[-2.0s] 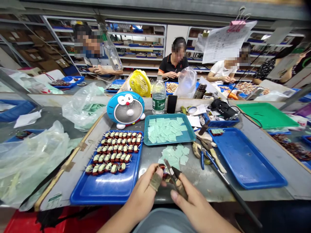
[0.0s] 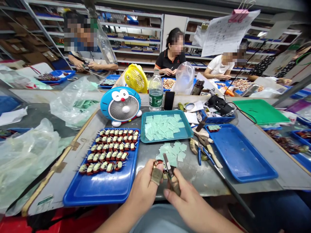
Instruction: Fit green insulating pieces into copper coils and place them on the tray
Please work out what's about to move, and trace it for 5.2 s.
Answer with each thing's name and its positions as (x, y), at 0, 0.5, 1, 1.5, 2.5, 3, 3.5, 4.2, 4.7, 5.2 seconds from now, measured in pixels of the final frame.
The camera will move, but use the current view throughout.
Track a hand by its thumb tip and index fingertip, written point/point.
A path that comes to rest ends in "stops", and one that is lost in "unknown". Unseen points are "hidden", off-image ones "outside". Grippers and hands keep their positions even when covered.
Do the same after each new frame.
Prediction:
pliers with taped handles: (171, 175) (169, 175) (173, 175) (171, 175) (177, 175) (177, 178) stops
copper coil with pale yellow top: (160, 167) (158, 167) (160, 165) (159, 165) (153, 160) (157, 167) (162, 172) stops
left hand: (162, 166)/(162, 173) (161, 164)/(161, 171) (163, 164)/(164, 172) (163, 164)/(163, 172) (156, 163)/(156, 154) (162, 173)/(158, 160) (165, 180)/(161, 165) (165, 174)/(168, 171) (168, 174)/(170, 180) (165, 172)/(168, 179)
right hand: (167, 192)/(165, 170) (168, 194)/(165, 171) (169, 195)/(165, 173) (170, 194)/(166, 176) (174, 185)/(171, 173) (175, 192)/(171, 176) (171, 194)/(169, 173) (175, 193)/(175, 175) (175, 194)/(170, 179) (172, 193)/(167, 177)

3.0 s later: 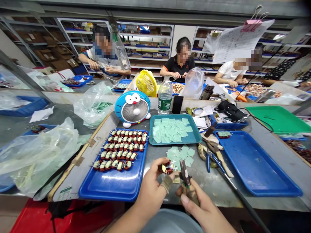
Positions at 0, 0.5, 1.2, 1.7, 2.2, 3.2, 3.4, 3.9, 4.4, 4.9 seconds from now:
pliers with taped handles: (186, 181) (184, 183) (187, 181) (186, 182) (185, 181) (186, 183) (184, 181) (178, 178) (179, 176) (177, 172)
copper coil with pale yellow top: (166, 168) (171, 173) (172, 173) (174, 174) (172, 173) (173, 174) (170, 171) (167, 169) (167, 166) (165, 164)
left hand: (171, 175)/(167, 162) (174, 182)/(170, 167) (174, 175)/(177, 173) (177, 176)/(179, 182) (174, 173)/(176, 181) (175, 173)/(177, 183) (172, 172)/(172, 182) (170, 168)/(170, 178) (171, 167)/(170, 175) (169, 165)/(169, 168)
right hand: (183, 195)/(179, 179) (179, 196)/(177, 176) (183, 196)/(183, 179) (183, 197)/(179, 181) (181, 195)/(176, 179) (183, 208)/(178, 198) (180, 196)/(177, 186) (177, 194)/(173, 183) (178, 189)/(173, 178) (179, 182)/(177, 174)

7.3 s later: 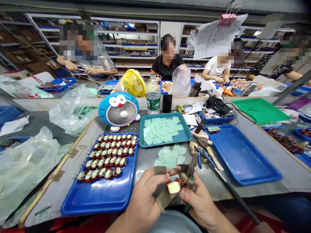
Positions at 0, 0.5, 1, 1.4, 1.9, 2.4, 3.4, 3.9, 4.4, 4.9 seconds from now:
pliers with taped handles: (189, 177) (186, 176) (202, 181) (198, 176) (183, 176) (178, 179) (184, 169) (187, 181) (190, 185) (197, 174)
copper coil with pale yellow top: (174, 187) (169, 176) (169, 176) (169, 173) (169, 174) (168, 175) (171, 159) (175, 169) (177, 172) (182, 164)
left hand: (171, 195)/(172, 181) (172, 183)/(169, 170) (170, 181)/(169, 174) (171, 182)/(168, 166) (171, 179)/(170, 168) (171, 179)/(171, 171) (177, 159)/(173, 164) (177, 180)/(176, 160) (181, 180)/(180, 167) (182, 178)/(180, 157)
right hand: (180, 190)/(178, 170) (174, 184)/(175, 170) (199, 182)/(197, 175) (191, 180)/(191, 177) (179, 179)/(176, 173) (180, 178)/(173, 176) (174, 169)/(173, 164) (179, 179)/(174, 169) (181, 183)/(177, 174) (192, 169)/(184, 163)

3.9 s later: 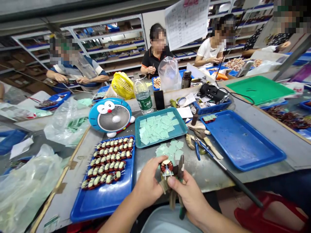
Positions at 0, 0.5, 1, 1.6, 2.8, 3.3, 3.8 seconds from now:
pliers with taped handles: (179, 178) (181, 182) (188, 170) (193, 162) hidden hidden (197, 167)
copper coil with pale yellow top: (167, 168) (167, 169) (172, 161) (172, 157) (137, 127) (139, 129) (141, 129)
left hand: (170, 177)/(167, 158) (174, 177)/(171, 165) (173, 176)/(171, 155) (170, 160)/(170, 154) (122, 136)/(131, 130) (127, 136)/(132, 133) (133, 133)/(138, 130)
right hand: (168, 177)/(166, 167) (171, 181)/(169, 172) (180, 166)/(176, 160) (181, 161)/(180, 151) unknown

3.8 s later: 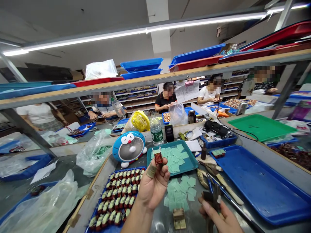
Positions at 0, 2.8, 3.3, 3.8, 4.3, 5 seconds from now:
pliers with taped handles: (214, 206) (221, 215) (194, 216) outside (191, 219) outside
copper coil with pale yellow top: (158, 159) (227, 152) stops
copper coil with pale yellow top: hidden (144, 187) (176, 210) (167, 206) (167, 218) (169, 228)
left hand: (157, 160)/(161, 158) (142, 182)/(143, 186) (175, 221)/(169, 195) (171, 214)/(169, 202) (170, 220)/(169, 212) outside/(173, 221)
right hand: (205, 201)/(200, 196) (204, 220)/(200, 212) (180, 217)/(179, 207) outside/(188, 231) (190, 232)/(189, 228) outside

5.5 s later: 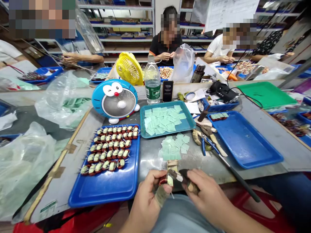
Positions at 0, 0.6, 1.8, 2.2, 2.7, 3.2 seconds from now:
pliers with taped handles: (185, 181) (185, 182) (178, 172) (184, 160) (178, 171) (176, 172)
copper coil with pale yellow top: (166, 181) (163, 192) (156, 184) (150, 183) stops
left hand: (167, 186)/(166, 177) (163, 194)/(168, 196) (150, 190)/(161, 185) (151, 197)/(158, 179) (159, 194)/(157, 177) (155, 191)/(155, 176)
right hand: (187, 186)/(185, 188) (191, 185)/(190, 188) (185, 169)/(179, 171) (191, 160)/(187, 161) (182, 174)/(183, 179) (184, 174)/(181, 178)

